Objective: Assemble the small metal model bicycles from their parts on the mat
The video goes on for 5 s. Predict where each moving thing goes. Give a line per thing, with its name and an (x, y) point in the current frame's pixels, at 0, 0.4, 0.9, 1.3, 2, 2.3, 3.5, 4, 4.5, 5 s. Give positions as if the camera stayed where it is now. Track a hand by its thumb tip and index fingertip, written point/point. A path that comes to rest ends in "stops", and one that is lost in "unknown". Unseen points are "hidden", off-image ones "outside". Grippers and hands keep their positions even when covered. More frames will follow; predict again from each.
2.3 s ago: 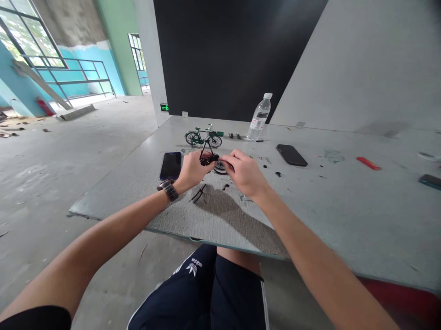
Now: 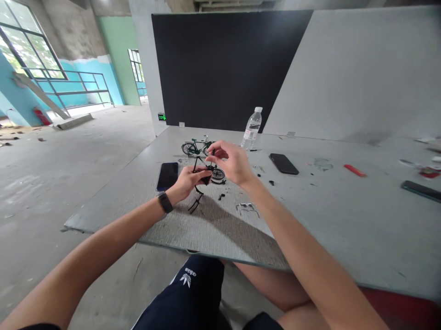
black model bicycle frame: (201, 174) (202, 176) (202, 177) (204, 177) (203, 176) (200, 172) (196, 164) stops
small black screwdriver: (214, 159) (212, 160) (213, 163) (216, 162) (214, 165) (217, 165) (210, 168) (210, 167) (212, 168) (213, 168)
left hand: (214, 172)/(210, 178) (215, 173)/(209, 180) (214, 174)/(211, 179) (216, 173)/(213, 180) (213, 170)/(211, 178) (210, 166)/(208, 173) (203, 166)/(201, 164) stops
right hand: (206, 157)/(208, 154) (212, 157)/(201, 154) (216, 158)/(205, 156) (211, 159)/(211, 157) (215, 162)/(207, 160) (211, 164)/(216, 166) (211, 170)/(212, 172) (210, 170)/(210, 171) (210, 165)/(215, 170) (210, 166)/(215, 171)

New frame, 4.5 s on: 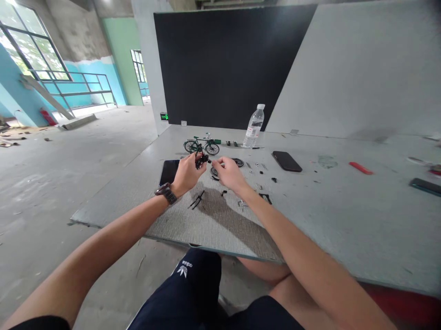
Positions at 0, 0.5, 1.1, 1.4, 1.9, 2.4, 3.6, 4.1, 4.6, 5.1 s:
small black screwdriver: (214, 163) (215, 163) (214, 164) (217, 165) (217, 164) (232, 156) (230, 157) (225, 157) (227, 157) (229, 156)
right hand: (212, 161)/(217, 166) (212, 161)/(217, 167) (213, 165)/(215, 167) (212, 162)/(218, 168) (212, 161)/(218, 168) (224, 149)/(226, 161) (213, 165)/(229, 162) (210, 165)/(226, 164) (210, 166)/(227, 163) (215, 163)/(229, 164)

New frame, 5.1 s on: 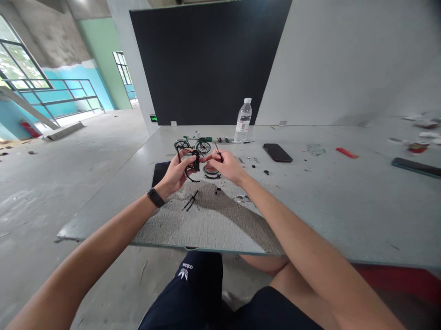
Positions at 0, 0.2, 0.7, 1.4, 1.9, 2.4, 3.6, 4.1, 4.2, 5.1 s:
black model bicycle frame: (194, 163) (195, 164) (194, 163) (195, 163) (194, 163) (193, 161) (196, 170) stops
small black screwdriver: (219, 153) (220, 153) (220, 152) (217, 154) (216, 153) (216, 154) (234, 157) (234, 158) (235, 158) hidden
left hand: (197, 155)/(192, 153) (197, 156)/(193, 153) (197, 156)/(193, 155) (197, 154)/(194, 154) (197, 160)/(191, 153) (201, 162)/(194, 153) (196, 175)/(206, 159) (199, 170)/(206, 165) stops
right hand: (205, 162)/(220, 161) (207, 156)/(220, 159) (201, 162)/(219, 158) (198, 164)/(216, 160) (200, 166)/(217, 160) (198, 167)/(215, 161) (226, 159)/(230, 163) (228, 160)/(229, 163) (229, 159)/(230, 162) (213, 191)/(217, 192)

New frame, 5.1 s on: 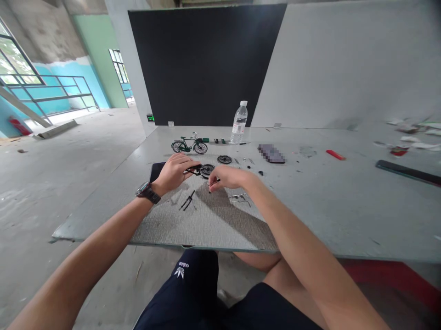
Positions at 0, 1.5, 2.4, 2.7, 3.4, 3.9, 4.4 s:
small black crank and pedal piece: (210, 190) (212, 151) (206, 163) (205, 165) (202, 165) hidden hidden
right hand: (209, 191)/(213, 192) (212, 149)/(210, 152) (203, 159)/(204, 160) (202, 161)/(207, 163) (201, 161)/(210, 164) (204, 156)/(207, 163) (203, 157)/(211, 164)

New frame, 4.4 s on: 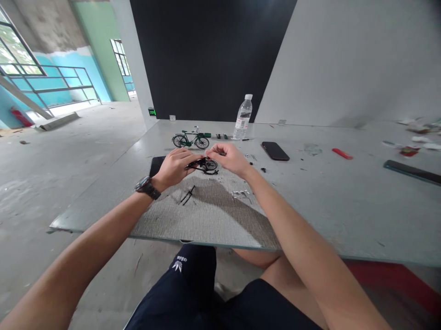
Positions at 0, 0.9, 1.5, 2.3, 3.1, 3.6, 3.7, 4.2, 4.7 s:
small black screwdriver: (222, 153) (232, 148) (221, 170) (216, 175) (222, 175) (221, 174) (221, 176) stops
right hand: (204, 150)/(213, 159) (216, 145)/(222, 151) (212, 171)/(210, 173) (210, 179)/(213, 182) (214, 178)/(212, 176) (213, 177)/(213, 179) stops

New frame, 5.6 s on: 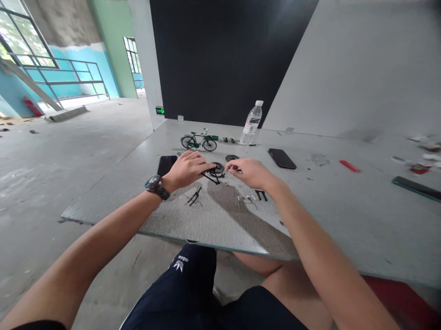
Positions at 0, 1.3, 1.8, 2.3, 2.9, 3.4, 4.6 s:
small black screwdriver: (236, 170) hidden (217, 152) (218, 150) (218, 149) (221, 152) (220, 157)
right hand: (228, 170)/(226, 174) (223, 169)/(225, 176) (216, 160)/(213, 159) (211, 159)/(212, 153) (212, 148)/(212, 143) (214, 151)/(217, 145) (221, 146)/(214, 148)

